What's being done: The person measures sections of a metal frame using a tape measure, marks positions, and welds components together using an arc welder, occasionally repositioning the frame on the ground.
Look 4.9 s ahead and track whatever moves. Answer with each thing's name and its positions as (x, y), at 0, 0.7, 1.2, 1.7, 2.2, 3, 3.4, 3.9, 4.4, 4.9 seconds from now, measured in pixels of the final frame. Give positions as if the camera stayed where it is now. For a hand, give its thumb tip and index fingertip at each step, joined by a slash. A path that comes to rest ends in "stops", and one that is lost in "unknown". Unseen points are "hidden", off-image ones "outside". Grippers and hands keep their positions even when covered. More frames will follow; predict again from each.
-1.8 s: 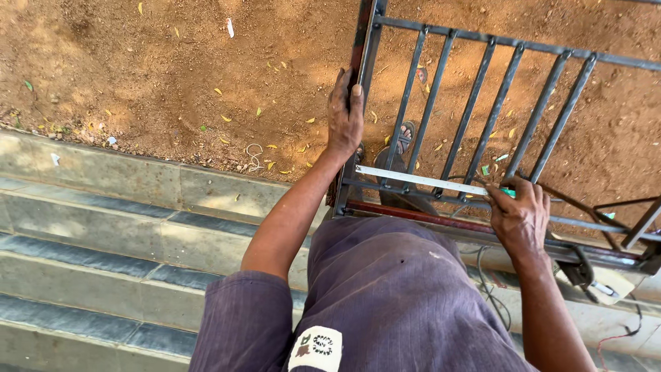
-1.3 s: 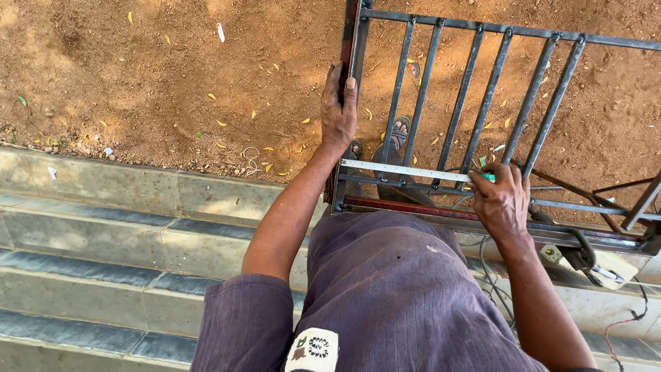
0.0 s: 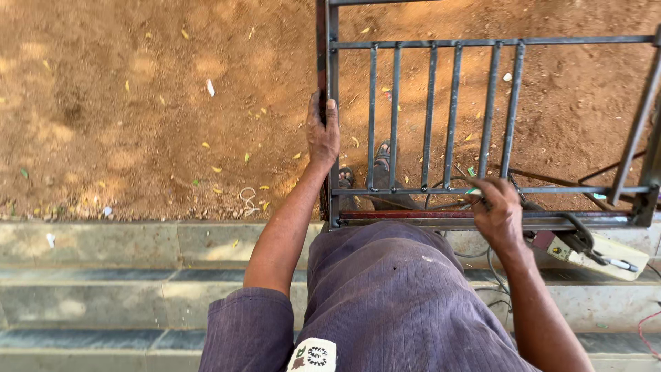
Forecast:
green and white tape measure: (479, 192) (466, 267) (510, 245) (585, 255) (604, 242) (609, 247) (512, 189) (489, 185) (494, 173) (512, 164)
welding ground clamp: (577, 238) (577, 238) (572, 243) (659, 259) outside outside stops
left hand: (333, 99)/(318, 87) (336, 101)/(310, 81) (318, 112)/(296, 98) (294, 139)/(272, 139) unknown
right hand: (463, 196)/(467, 182) (479, 254)/(477, 247) (539, 225)/(546, 229) (603, 243)/(609, 242) (640, 217)/(650, 226) (649, 228)/(635, 230) (513, 198)/(511, 182) (475, 190)/(472, 178) (483, 175)/(485, 163) (501, 168)/(504, 156)

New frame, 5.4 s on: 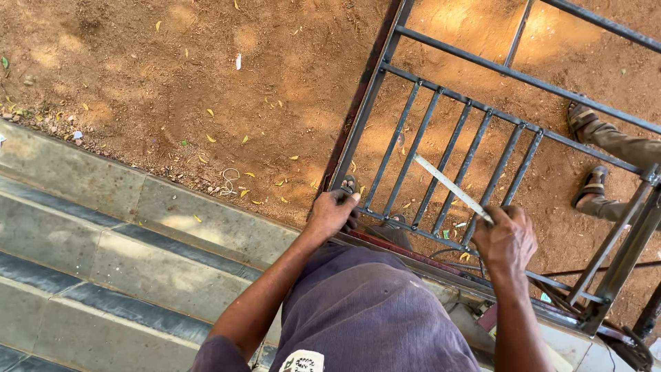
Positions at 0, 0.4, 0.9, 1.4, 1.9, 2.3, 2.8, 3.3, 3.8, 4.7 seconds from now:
green and white tape measure: (493, 221) (505, 223) (522, 187) (460, 215) (431, 167) (423, 149) (430, 138) (438, 127) stops
left hand: (357, 196)/(356, 206) (371, 190)/(365, 198) (376, 170)/(369, 169) (374, 172)/(369, 170) (386, 136)/(395, 145) (394, 122)/(400, 125) (399, 110)/(406, 116) (399, 108)/(408, 113) (390, 105)/(404, 114) (392, 110)/(404, 118)
right hand: (480, 220)/(486, 210) (489, 223)/(498, 213) (510, 189)/(517, 178) (448, 211)/(455, 205) (425, 172)/(432, 168) (427, 153)/(425, 148) (428, 142)/(427, 132) (439, 128)/(431, 129) (436, 126)/(430, 130) (429, 128)/(444, 113)

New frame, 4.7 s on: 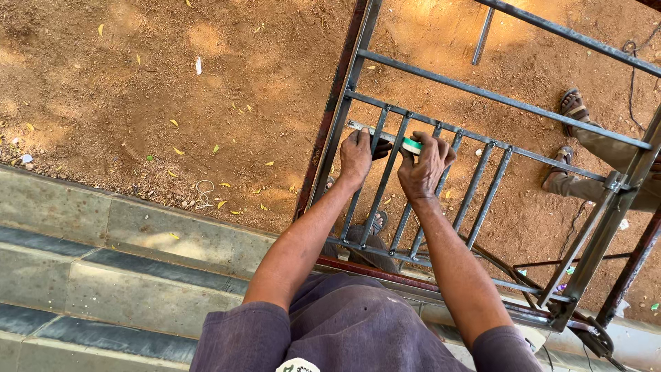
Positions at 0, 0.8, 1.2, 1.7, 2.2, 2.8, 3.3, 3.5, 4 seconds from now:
green and white tape measure: (413, 146) (413, 145) (414, 146) (412, 147) (410, 148) (409, 147) (396, 235) (402, 248) hidden
left hand: (365, 127)/(378, 134) (363, 128)/(375, 136) (365, 129)/(375, 137) (363, 130)/(374, 138) (362, 130)/(373, 136) (361, 149)/(360, 150) (352, 193)/(346, 181) (377, 210)/(375, 202) (421, 248)/(414, 240)
right hand: (402, 144)/(416, 131) (405, 144)/(417, 131) (407, 147)/(418, 132) (405, 147)/(416, 133) (404, 148)/(415, 135) (400, 148)/(415, 131) (405, 223)/(401, 216) (412, 238)/(408, 228) (509, 255)/(524, 251)

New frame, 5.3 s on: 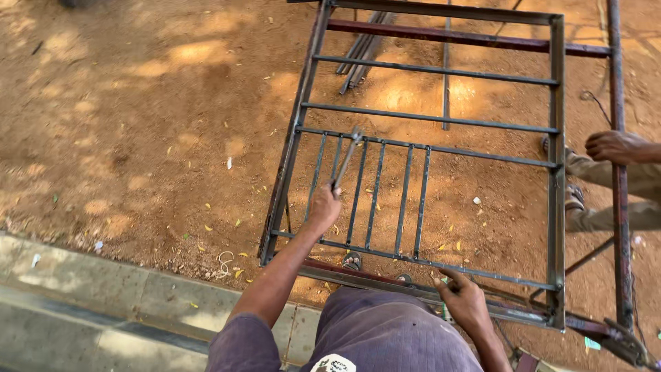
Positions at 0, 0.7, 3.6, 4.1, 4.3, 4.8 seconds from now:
green and white tape measure: (449, 286) (435, 284) (429, 282) stops
flat metal rod with hinge bracket: (343, 170) (333, 185) (331, 192) stops
right hand: (435, 281)/(442, 268) (425, 283)/(433, 271) (417, 282)/(427, 272) (421, 279)/(430, 268) (419, 278)/(427, 265) (418, 273)/(429, 262)

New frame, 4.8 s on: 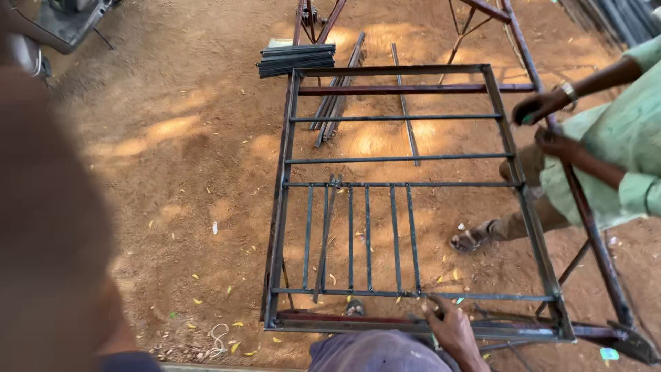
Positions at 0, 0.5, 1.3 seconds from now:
green and white tape measure: (436, 311) (442, 320) (464, 300)
left hand: outside (284, 113)/(288, 124) (367, 261)/(363, 262)
right hand: (424, 308)/(432, 295) (430, 315)/(439, 303) (451, 295)/(452, 281)

